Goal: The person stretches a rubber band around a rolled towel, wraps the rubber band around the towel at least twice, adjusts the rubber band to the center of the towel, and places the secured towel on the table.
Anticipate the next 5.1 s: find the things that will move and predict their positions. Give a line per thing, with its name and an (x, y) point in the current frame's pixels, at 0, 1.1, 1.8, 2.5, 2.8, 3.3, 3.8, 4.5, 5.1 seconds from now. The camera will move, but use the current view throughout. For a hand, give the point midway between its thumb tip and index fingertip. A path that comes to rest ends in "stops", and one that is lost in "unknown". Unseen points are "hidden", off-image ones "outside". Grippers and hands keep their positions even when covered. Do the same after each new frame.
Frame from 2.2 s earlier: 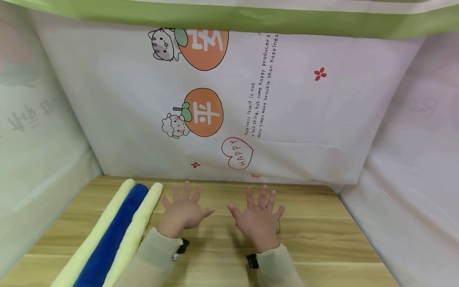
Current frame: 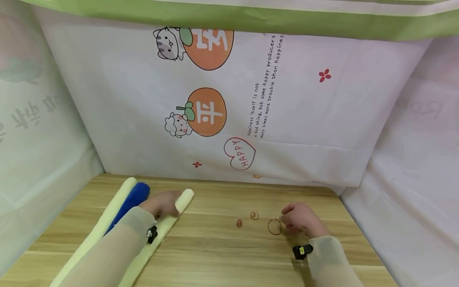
pale yellow rolled towel: (156, 240) (172, 237) (171, 237) (172, 236) (172, 236) (172, 237) (172, 236) (173, 237) (182, 232)
red-brown rubber band: (275, 226) (275, 226) (275, 226) (273, 202) (277, 196) (289, 192) (291, 190) (276, 197) (269, 201)
left hand: (185, 205) (203, 212) (202, 212) (202, 212) (203, 212) (203, 212) (203, 212) (203, 212) (218, 203)
right hand: (286, 216) (285, 224) (286, 224) (281, 199) (289, 191) (301, 186) (298, 183) (276, 189) (265, 199)

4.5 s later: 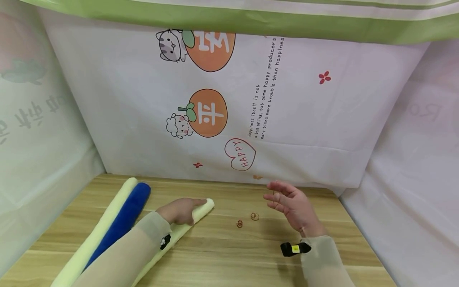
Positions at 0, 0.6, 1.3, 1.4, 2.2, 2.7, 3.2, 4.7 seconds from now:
pale yellow rolled towel: (174, 237) (183, 231) (201, 233) (202, 234) (206, 236) (207, 237) (235, 216) (201, 219)
red-brown rubber band: (277, 197) (270, 200) (261, 203) (262, 206) (256, 214) (251, 216) (245, 214) (236, 205)
left hand: (204, 212) (218, 203) (239, 211) (242, 215) (246, 219) (247, 219) (253, 215) (232, 188)
right hand: (276, 189) (265, 199) (261, 202) (260, 204) (256, 215) (253, 217) (249, 214) (239, 239)

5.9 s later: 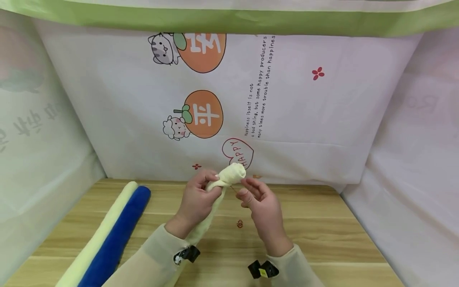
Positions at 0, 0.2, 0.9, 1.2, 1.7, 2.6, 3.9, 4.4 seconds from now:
pale yellow rolled towel: (204, 223) (198, 227) (215, 201) (224, 208) (227, 212) (235, 212) (219, 204) (222, 214)
red-brown rubber band: (234, 187) (234, 195) (246, 199) (240, 206) (240, 208) (239, 214) (238, 203) (237, 211)
left hand: (224, 184) (224, 190) (225, 204) (227, 211) (228, 212) (234, 214) (238, 205) (241, 213)
right hand: (247, 183) (249, 182) (246, 195) (240, 203) (240, 207) (237, 210) (247, 202) (247, 205)

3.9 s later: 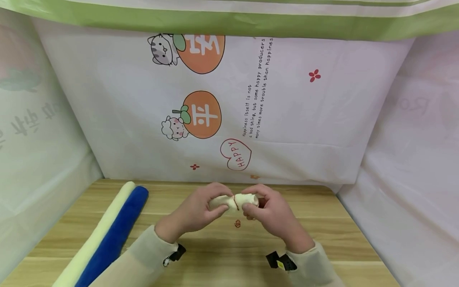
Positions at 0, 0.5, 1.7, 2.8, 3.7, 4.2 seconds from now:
pale yellow rolled towel: (217, 203) (221, 213) (196, 224) (191, 228) (192, 230) (195, 225)
red-brown rubber band: (236, 203) (236, 211) (235, 216) (230, 219) (226, 221) (230, 216)
left hand: (236, 204) (239, 212) (231, 211) (234, 217) (226, 218) (231, 216)
right hand: (245, 201) (245, 204) (248, 211) (242, 212) (244, 211) (247, 206)

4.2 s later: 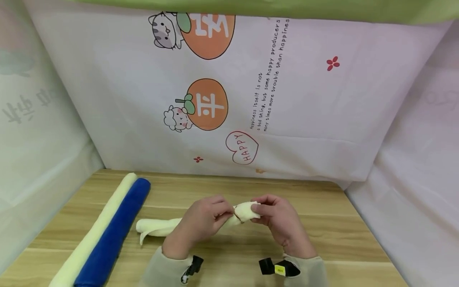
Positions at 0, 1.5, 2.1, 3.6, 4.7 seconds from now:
pale yellow rolled towel: (199, 224) (199, 226) (211, 228) (214, 222) (218, 219)
red-brown rubber band: (237, 215) (233, 218) (234, 216) (238, 222) (225, 210)
left hand: (238, 216) (232, 215) (227, 217) (244, 228) (228, 209)
right hand: (254, 205) (247, 211) (259, 204) (262, 201) (254, 201)

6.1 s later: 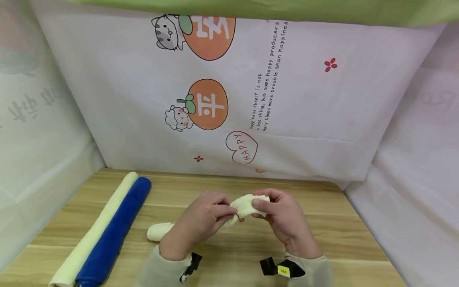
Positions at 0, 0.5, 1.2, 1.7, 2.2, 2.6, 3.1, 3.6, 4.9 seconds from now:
pale yellow rolled towel: (214, 221) (221, 224) (224, 219) (225, 212) (225, 213) (226, 212) (231, 220) (236, 216) (219, 204)
red-brown rubber band: (237, 215) (234, 220) (228, 211) (224, 208) (227, 209) (234, 209) (240, 217) (237, 218) (217, 204)
left hand: (241, 216) (237, 222) (232, 212) (232, 209) (230, 207) (240, 212) (243, 219) (241, 228) (228, 204)
right hand: (255, 199) (264, 194) (274, 190) (269, 190) (267, 196) (271, 195) (270, 196) (280, 193) (264, 200)

